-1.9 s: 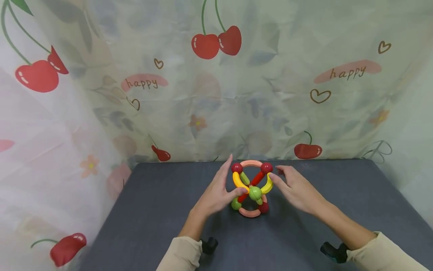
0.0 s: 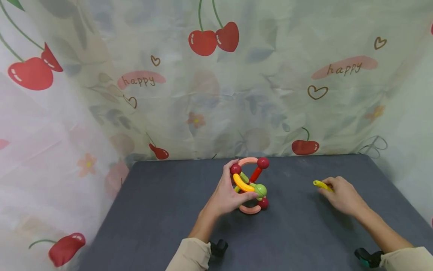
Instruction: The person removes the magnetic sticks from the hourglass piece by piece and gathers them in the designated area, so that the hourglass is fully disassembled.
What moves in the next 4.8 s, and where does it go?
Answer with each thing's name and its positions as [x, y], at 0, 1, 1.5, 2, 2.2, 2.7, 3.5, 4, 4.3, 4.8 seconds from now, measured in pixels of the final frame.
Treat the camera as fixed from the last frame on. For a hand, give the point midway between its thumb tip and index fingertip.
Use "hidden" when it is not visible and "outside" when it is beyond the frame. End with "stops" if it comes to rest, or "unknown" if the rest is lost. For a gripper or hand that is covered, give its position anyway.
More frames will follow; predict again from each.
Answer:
yellow curved magnetic stick: [325, 187] [337, 194] [348, 201] stops
red magnetic ball: [263, 163] [263, 163] [263, 163] [266, 164] [269, 161] [272, 160] [269, 163] stops
pink curved magnetic stick: [248, 160] [248, 160] [248, 160] [248, 160] [248, 160] [248, 160] [248, 162] [258, 149] [298, 160] [356, 193]
right hand: [315, 186] [307, 173] [257, 164] [256, 167] [258, 160] [268, 161] [249, 160] [255, 153] [295, 161] [352, 191]

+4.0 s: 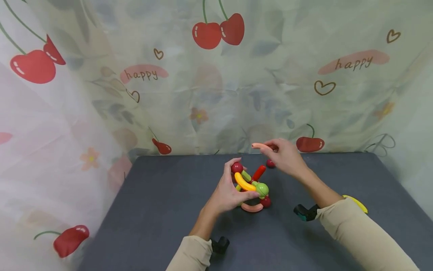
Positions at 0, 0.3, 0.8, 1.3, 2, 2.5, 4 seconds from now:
pink curved magnetic stick: [262, 146] [303, 158] [361, 192] [362, 194] [364, 197] stops
green magnetic ball: [262, 190] [261, 190] [261, 189] [262, 189] [263, 185] [263, 183] [277, 175]
left hand: [248, 172] [247, 171] [246, 171] [246, 170] [244, 167] [244, 167] [242, 164]
right hand: [259, 150] [299, 158] [357, 190] [328, 181] [257, 186] [255, 183] [265, 173]

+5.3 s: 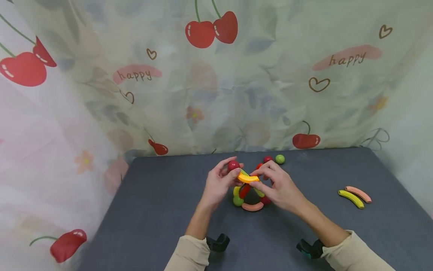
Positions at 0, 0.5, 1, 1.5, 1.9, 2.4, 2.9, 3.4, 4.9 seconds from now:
orange curved magnetic stick: [248, 178] [273, 170] [324, 196] [332, 199] [333, 200] stops
red magnetic ball: [233, 166] [234, 165] [242, 165] [245, 166] [251, 166] [256, 149] [292, 152] [289, 159] [291, 160]
light green straight magnetic stick: [243, 172] [244, 174] [249, 175] [250, 175] [253, 175] [252, 174] [252, 174] [252, 173] [174, 196]
left hand: [238, 162] [238, 160] [249, 170] [253, 171] [255, 177] [255, 175] [256, 176] [254, 173] [175, 189]
right hand: [251, 180] [277, 172] [323, 196] [327, 197] [275, 167] [253, 150] [287, 151] [285, 157] [249, 184]

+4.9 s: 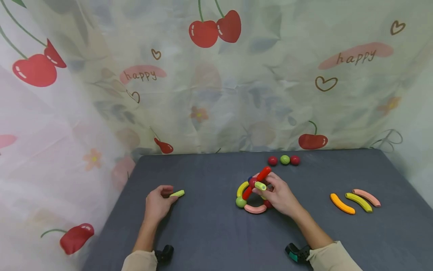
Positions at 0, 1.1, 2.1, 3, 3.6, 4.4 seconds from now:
light green straight magnetic stick: [177, 194] [179, 203] stops
light green straight magnetic stick: [260, 186] [224, 176] hidden [173, 191] stops
red straight magnetic stick: [263, 174] [263, 174] [263, 174] [255, 169] [199, 182] [159, 194]
left hand: [179, 188] [222, 168] [192, 173] [255, 163] [198, 174] [158, 187]

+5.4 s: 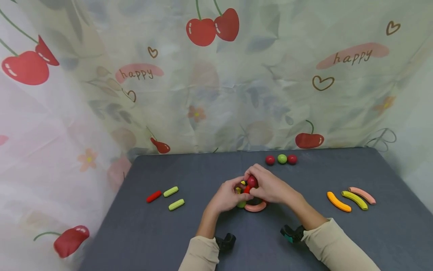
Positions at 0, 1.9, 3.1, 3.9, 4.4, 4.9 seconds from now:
red magnetic ball: [252, 181] hidden [302, 157] stops
red straight magnetic stick: [247, 190] [245, 191] [194, 182] [190, 186] stops
red straight magnetic stick: hidden [252, 183] [252, 183] [252, 184] [234, 172] [183, 175]
left hand: [251, 186] [246, 191] [194, 181] [250, 181] [236, 172] [185, 174]
right hand: [248, 184] [285, 165] [259, 195] stops

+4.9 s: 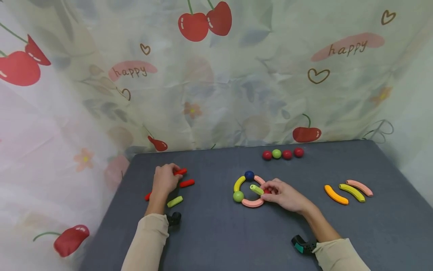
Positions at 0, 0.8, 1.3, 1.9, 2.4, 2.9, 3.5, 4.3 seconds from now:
light green straight magnetic stick: [257, 190] [260, 192] [245, 181] [190, 189] [187, 192] stops
pink curved magnetic stick: [260, 180] [260, 180] [260, 180] [260, 180] [260, 180] [262, 181] [263, 178] [313, 195]
left hand: [183, 171] [253, 187] [243, 177] [190, 187] [229, 179] [245, 191] [247, 196] [247, 196]
right hand: [259, 191] [262, 193] [262, 193] [261, 193] [262, 180] [254, 177] [258, 175] [303, 192]

